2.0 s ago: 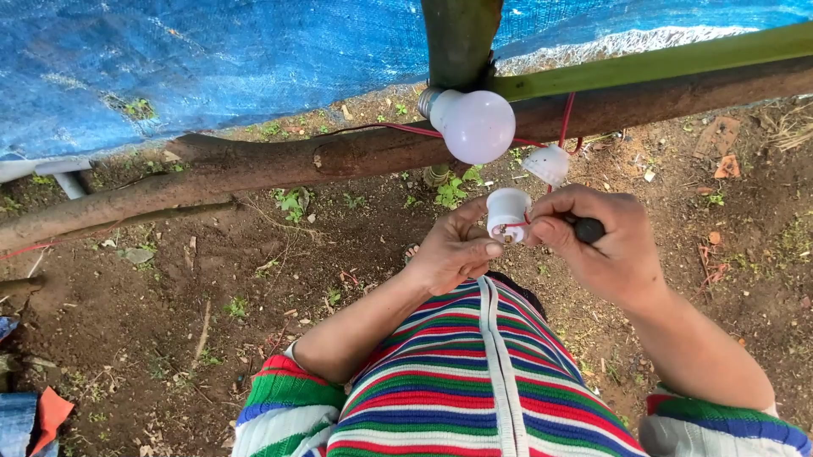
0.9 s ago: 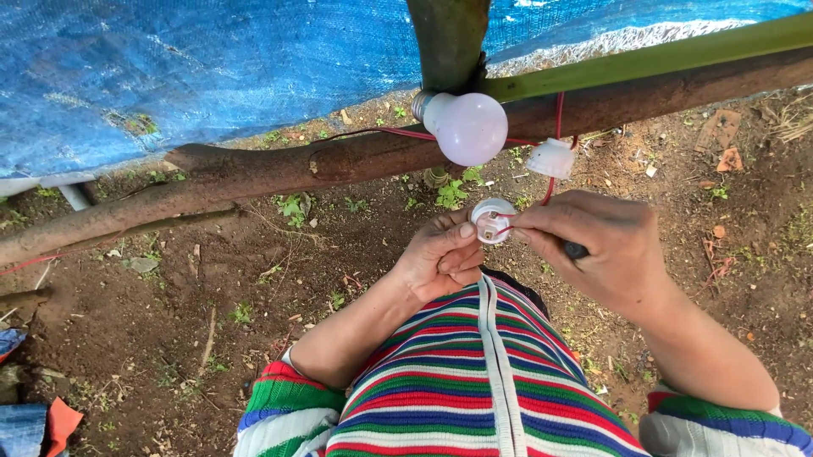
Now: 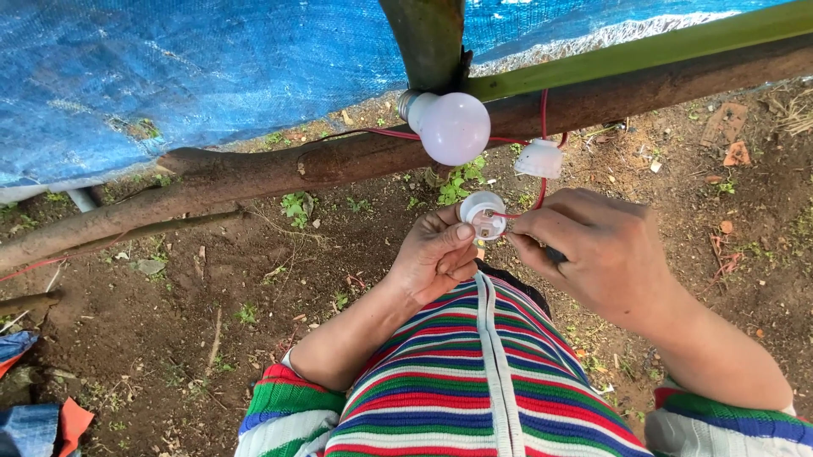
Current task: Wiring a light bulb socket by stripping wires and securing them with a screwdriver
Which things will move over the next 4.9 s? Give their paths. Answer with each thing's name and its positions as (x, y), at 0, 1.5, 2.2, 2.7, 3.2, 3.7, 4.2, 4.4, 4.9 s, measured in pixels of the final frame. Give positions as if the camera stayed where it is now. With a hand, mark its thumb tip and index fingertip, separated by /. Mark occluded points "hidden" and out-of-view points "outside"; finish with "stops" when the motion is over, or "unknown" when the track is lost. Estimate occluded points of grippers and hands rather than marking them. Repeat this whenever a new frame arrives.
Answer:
white bulb socket: (483, 215) (481, 212) (488, 208) (489, 204) (488, 203) (493, 206) (497, 210) (504, 215) (490, 216)
black-handled screwdriver: (556, 254) (544, 262) (547, 255) (549, 249) (566, 276) (577, 262) (572, 292) (596, 282) (566, 267)
left hand: (467, 232)/(479, 228) (472, 231)/(481, 222) (482, 222)/(488, 219) (478, 215)/(487, 214) (473, 216)/(483, 205) (478, 222)/(494, 204) (484, 226)/(496, 214) (496, 236)/(505, 222) (485, 241)/(495, 229)
right hand: (510, 235)/(521, 231) (499, 231)/(512, 228) (512, 221)/(513, 218) (517, 214)/(510, 213) (510, 273)/(495, 271) (477, 269)/(480, 261) (523, 261)/(520, 261) (546, 246)/(547, 257) (522, 236)/(525, 242)

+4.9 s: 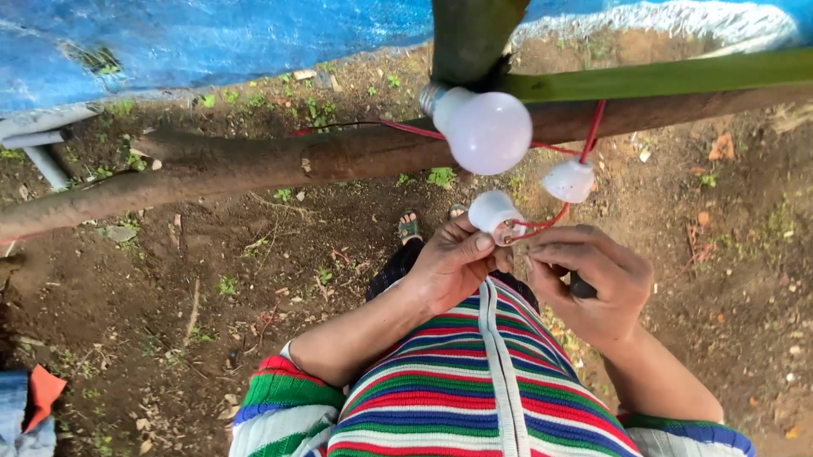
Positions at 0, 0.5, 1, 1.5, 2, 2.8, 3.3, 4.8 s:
black-handled screwdriver: (582, 286) (547, 293) (544, 293) (541, 292) (537, 287) (542, 281) (562, 280) (554, 271)
left hand: (490, 243)/(500, 231) (480, 244)/(493, 235) (491, 242)/(502, 230) (492, 241)/(501, 228) (492, 236)/(503, 227) (496, 231)/(506, 223) (499, 234)/(512, 225) (508, 232)/(516, 219)
right hand: (537, 248)/(541, 257) (508, 247)/(508, 259) (511, 238)/(510, 251) (513, 244)/(519, 252) (509, 247)/(517, 250) (511, 232)/(513, 239) (522, 245)/(531, 240) (519, 238)/(535, 227)

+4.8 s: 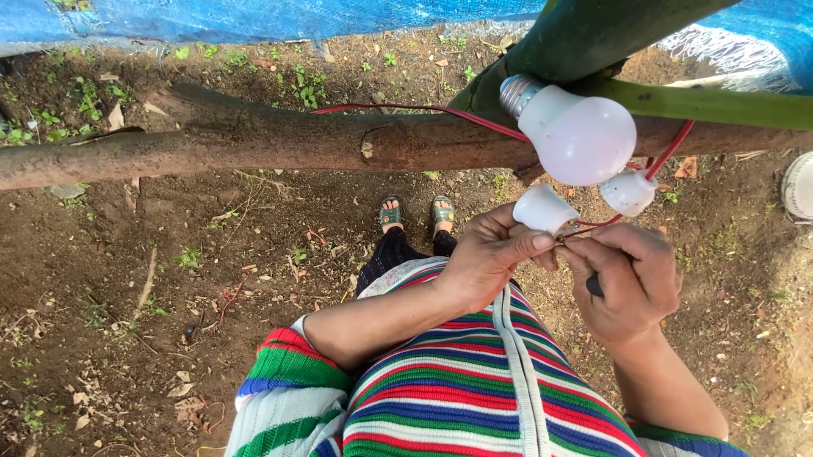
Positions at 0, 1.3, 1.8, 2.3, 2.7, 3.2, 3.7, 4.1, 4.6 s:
black-handled screwdriver: (596, 286) (607, 293) (604, 286) (633, 300) (629, 300) (632, 292) (622, 290) stops
right hand: (562, 249)/(577, 239) (562, 262)/(586, 240) (564, 240)/(581, 237) (581, 252)/(598, 257) (584, 252)/(590, 262) (578, 245)/(611, 257) (578, 246)/(600, 248) (577, 248)/(600, 254) (571, 250)/(591, 247)

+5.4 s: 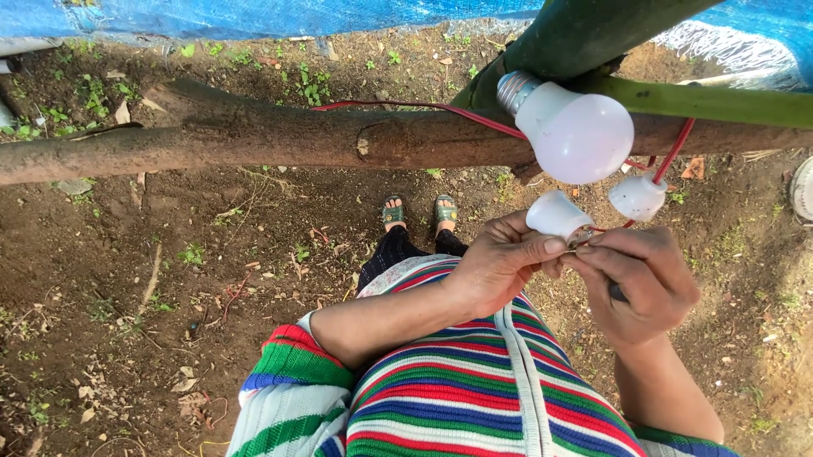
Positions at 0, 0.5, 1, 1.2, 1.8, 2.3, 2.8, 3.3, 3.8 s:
black-handled screwdriver: (619, 292) (623, 290) (622, 289) (621, 289) (614, 285) (611, 282) (638, 300) (644, 288) (650, 285)
right hand: (565, 255)/(589, 254) (573, 249)/(592, 250) (581, 251)/(593, 248) (585, 253)/(591, 246) (578, 248)/(590, 239) (574, 248)/(598, 238) (603, 253)/(614, 261) (589, 274)/(607, 270) (601, 267)/(611, 267)

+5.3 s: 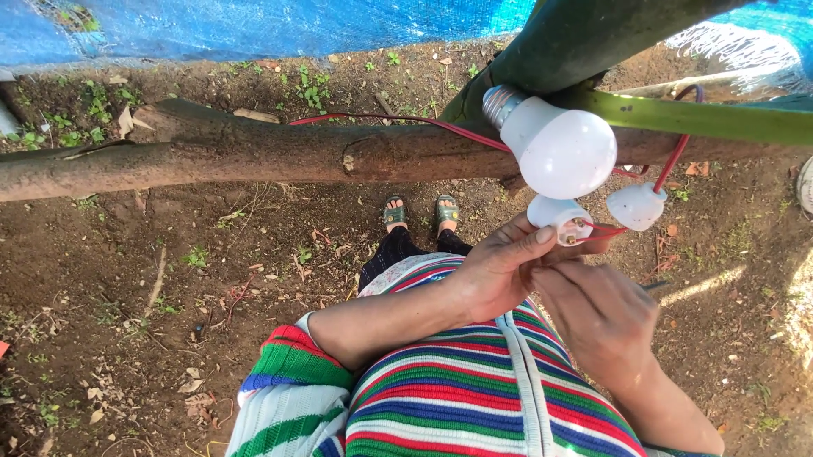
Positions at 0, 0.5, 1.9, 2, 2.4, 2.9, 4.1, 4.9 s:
black-handled screwdriver: (650, 287) (622, 298) (606, 288) (605, 288) (607, 286) (610, 286) (618, 285) (633, 294)
right hand: (536, 280)/(541, 271) (592, 256)/(600, 244) (576, 247)/(590, 239) (577, 248)/(590, 239) (577, 248)/(592, 238) (570, 245)/(591, 238) (570, 249)/(592, 245) (590, 264)/(611, 251)

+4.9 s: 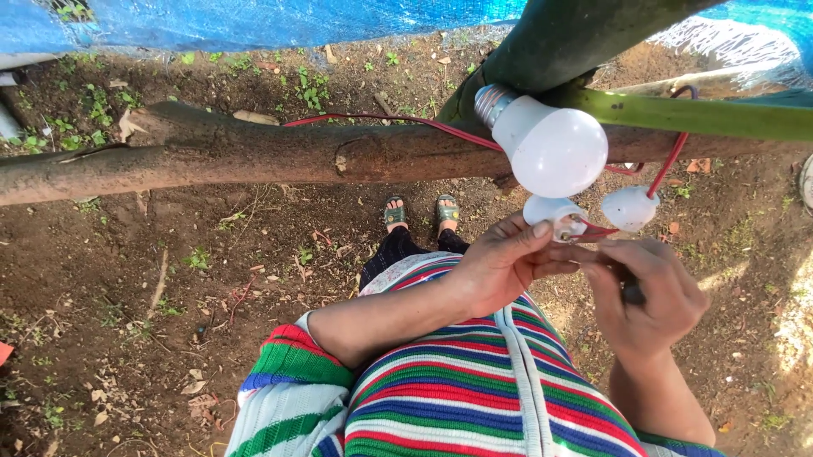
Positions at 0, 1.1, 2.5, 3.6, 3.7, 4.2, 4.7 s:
white bulb socket: (555, 216) (556, 216) (555, 215) (541, 206) stops
black-handled screwdriver: (631, 292) (611, 282) (702, 301) (665, 270) (664, 266) (666, 275) (733, 290)
red electrical wire: (668, 164) (648, 158) (678, 166) stops
left hand: (548, 228)/(574, 220) (539, 218)/(556, 235) (545, 221)/(542, 241) (539, 214)/(541, 223) (540, 214)/(543, 222) (538, 219)/(545, 230) (534, 221)/(544, 227)
right hand: (588, 263)/(609, 249) (582, 241)/(589, 235) (737, 326)/(800, 336) (646, 275)/(685, 248) (634, 263)/(693, 238) (630, 299)/(712, 261) (726, 273)/(768, 279)

